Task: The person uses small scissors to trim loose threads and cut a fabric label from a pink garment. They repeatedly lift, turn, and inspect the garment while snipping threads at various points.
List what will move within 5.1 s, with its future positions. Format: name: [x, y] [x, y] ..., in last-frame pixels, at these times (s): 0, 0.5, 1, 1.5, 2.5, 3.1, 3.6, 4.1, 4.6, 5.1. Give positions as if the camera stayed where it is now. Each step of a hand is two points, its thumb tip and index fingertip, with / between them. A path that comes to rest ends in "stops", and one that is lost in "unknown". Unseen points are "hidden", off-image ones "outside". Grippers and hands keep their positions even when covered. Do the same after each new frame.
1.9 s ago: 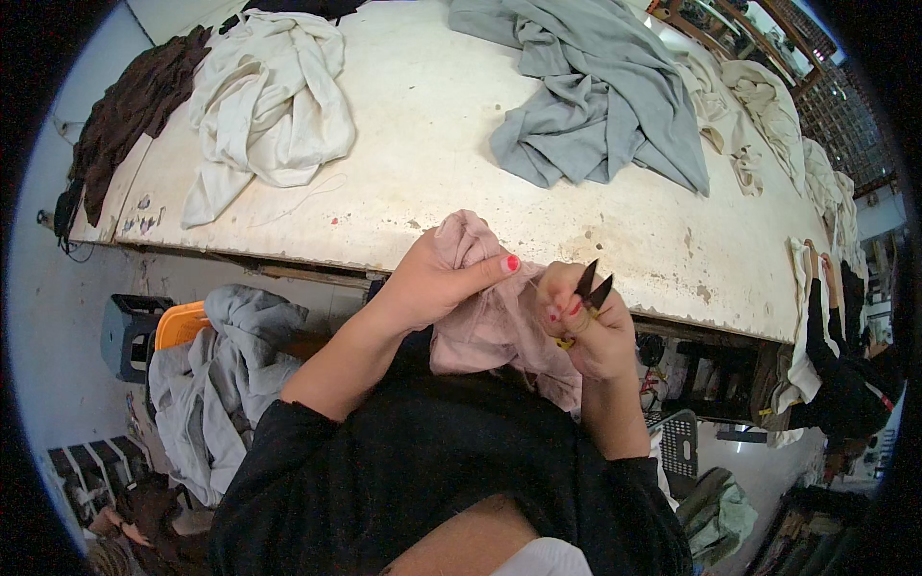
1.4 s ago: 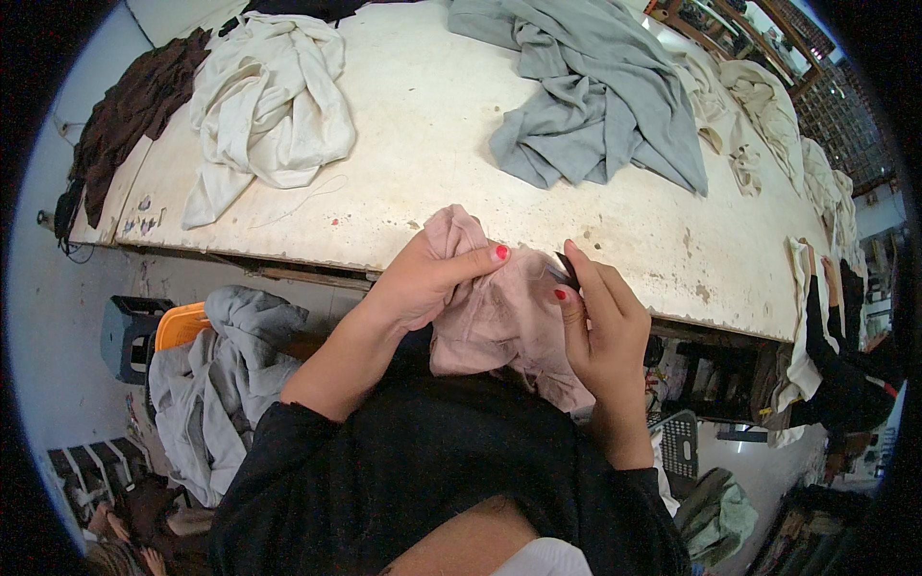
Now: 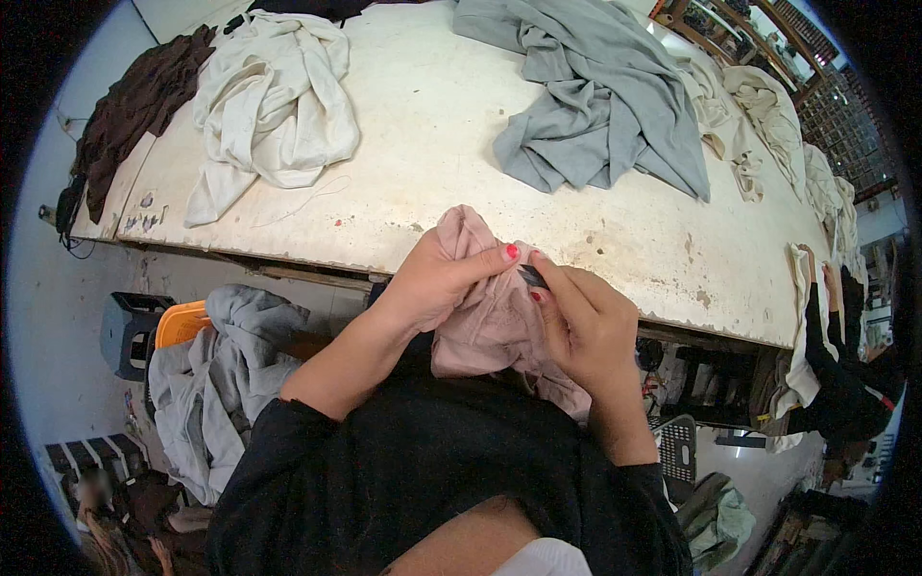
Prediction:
pink garment: [493, 317] [493, 315] [491, 313] [487, 315] [492, 311] [501, 320] [504, 336] stops
small yellow-handled thread snips: [536, 279] [533, 281] [552, 281] [534, 306] [542, 310] [555, 301] [561, 290] [569, 284] [568, 283] [557, 294]
left hand: [510, 251]/[503, 224] [508, 246]/[507, 227] [507, 243]/[507, 229] [504, 244]/[496, 231] [506, 234]/[495, 224] [507, 242]/[504, 227] [515, 291]/[510, 284] [509, 280]/[515, 277] [507, 268]/[517, 265] [506, 265]/[508, 269]
right hand: [542, 292]/[538, 256] [538, 290]/[535, 257] [527, 292]/[541, 253] [524, 298]/[519, 275] [541, 323]/[544, 284] [524, 296]/[534, 275] [539, 294]/[532, 280] [545, 294]/[539, 283] [560, 292]/[566, 247] [547, 301]/[540, 268]

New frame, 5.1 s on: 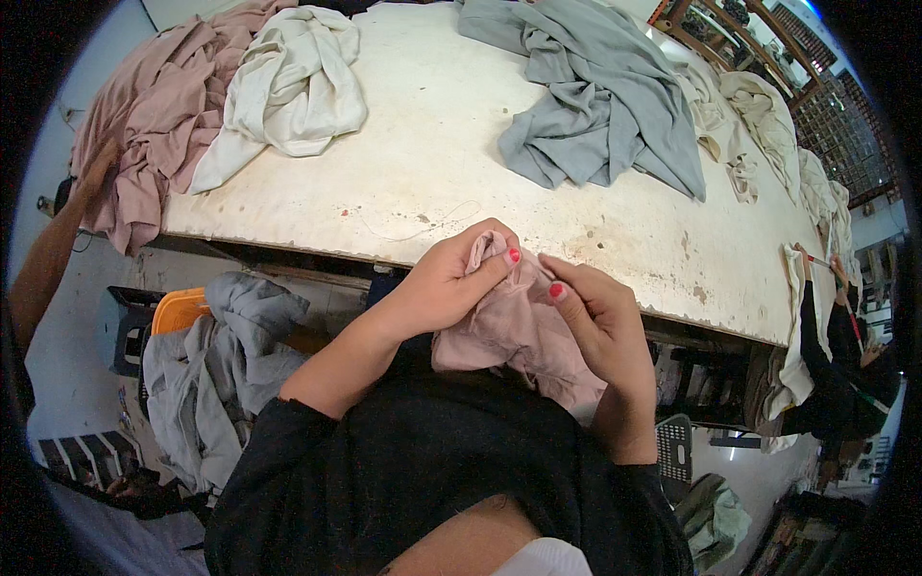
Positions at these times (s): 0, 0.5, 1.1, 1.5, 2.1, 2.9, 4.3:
pink garment: [513, 323] [518, 341] [515, 344] [494, 321] [520, 305] [520, 303] [499, 310]
small yellow-handled thread snips: [562, 286] [551, 297] [547, 297] [543, 293] [592, 244] [649, 278] [546, 275]
left hand: [512, 258]/[514, 262] [515, 281]/[519, 280] [517, 287]/[521, 285] [506, 242]/[509, 246] [512, 226]/[517, 228] [507, 222]/[511, 226] [502, 219]/[513, 211]
right hand: [552, 292]/[546, 261] [547, 307]/[538, 294] [544, 311]/[538, 301] [521, 305]/[526, 265] [576, 257]/[580, 226] [609, 307]/[615, 273] [533, 256]/[530, 233]

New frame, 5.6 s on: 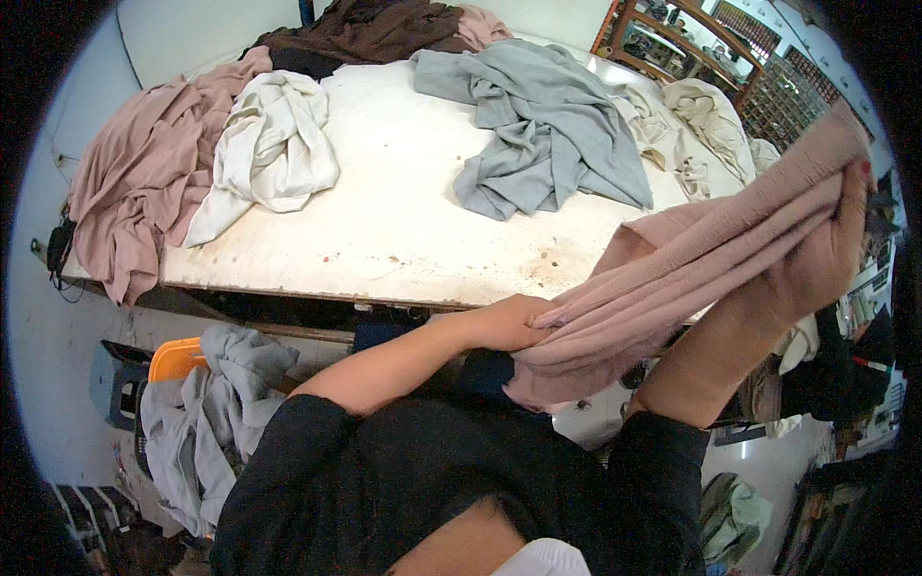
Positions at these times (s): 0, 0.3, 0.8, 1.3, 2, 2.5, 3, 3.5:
pink garment: [670, 271] [584, 225] [498, 262] [464, 285] [469, 280] [468, 283] [475, 298] [481, 298]
small yellow-handled thread snips: hidden [879, 219] [749, 184] [576, 213] [559, 219] [525, 231] [509, 254] [525, 215]
left hand: [545, 328]/[567, 312] [352, 91]/[376, 53] [359, 192]/[344, 168] [423, 191]/[440, 198] [461, 233]/[461, 227] [458, 212]/[460, 210] [470, 222]/[486, 200] [489, 231]/[494, 236]
right hand: [853, 173]/[840, 144] [861, 192]/[860, 172] [733, 160]/[728, 151] [566, 212]/[578, 186] [512, 232]/[514, 233] [525, 247]/[522, 199] [513, 255]/[497, 226] [527, 220]/[520, 201]

